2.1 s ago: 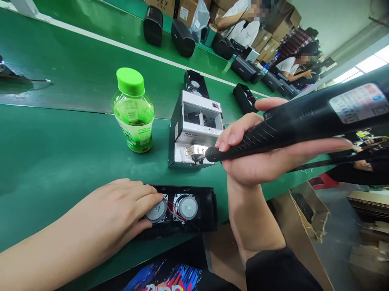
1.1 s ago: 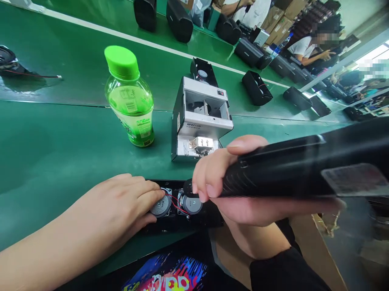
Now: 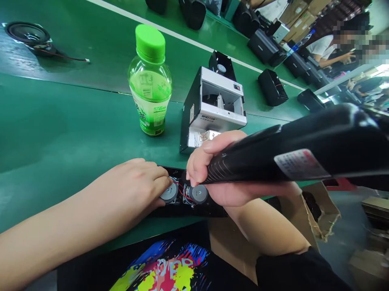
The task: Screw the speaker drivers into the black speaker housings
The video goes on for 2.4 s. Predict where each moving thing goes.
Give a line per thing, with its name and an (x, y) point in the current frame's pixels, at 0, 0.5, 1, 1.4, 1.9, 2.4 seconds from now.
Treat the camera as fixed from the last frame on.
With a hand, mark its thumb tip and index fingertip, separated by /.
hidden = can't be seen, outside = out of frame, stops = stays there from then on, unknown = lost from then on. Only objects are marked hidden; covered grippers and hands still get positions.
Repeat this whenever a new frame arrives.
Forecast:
black electric screwdriver: (264, 155) (249, 166) (333, 147) hidden (354, 88) (275, 246)
left hand: (163, 195)/(164, 195) (163, 194)/(163, 196) (162, 196)/(164, 194) (161, 194)/(173, 188) (158, 202)/(168, 181) (158, 199)/(164, 186)

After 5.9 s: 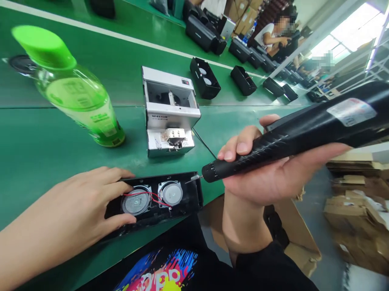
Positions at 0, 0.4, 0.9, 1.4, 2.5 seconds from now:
black electric screwdriver: (295, 135) hidden (220, 79) hidden hidden
left hand: (132, 208)/(131, 195) (125, 196)/(118, 204) (108, 164)/(109, 169) (119, 163)/(116, 176) (118, 161)/(118, 175)

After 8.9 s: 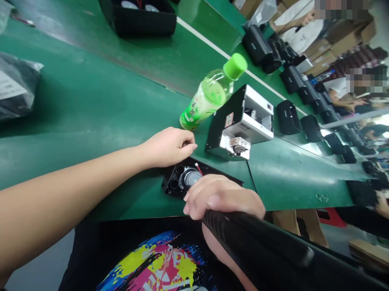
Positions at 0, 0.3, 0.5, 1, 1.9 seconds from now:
black electric screwdriver: (255, 242) outside (345, 148) (302, 142) (288, 141)
left hand: (194, 148)/(188, 154) (197, 144)/(183, 152) (196, 144)/(182, 153) (192, 143)/(181, 150) (199, 150)/(186, 144)

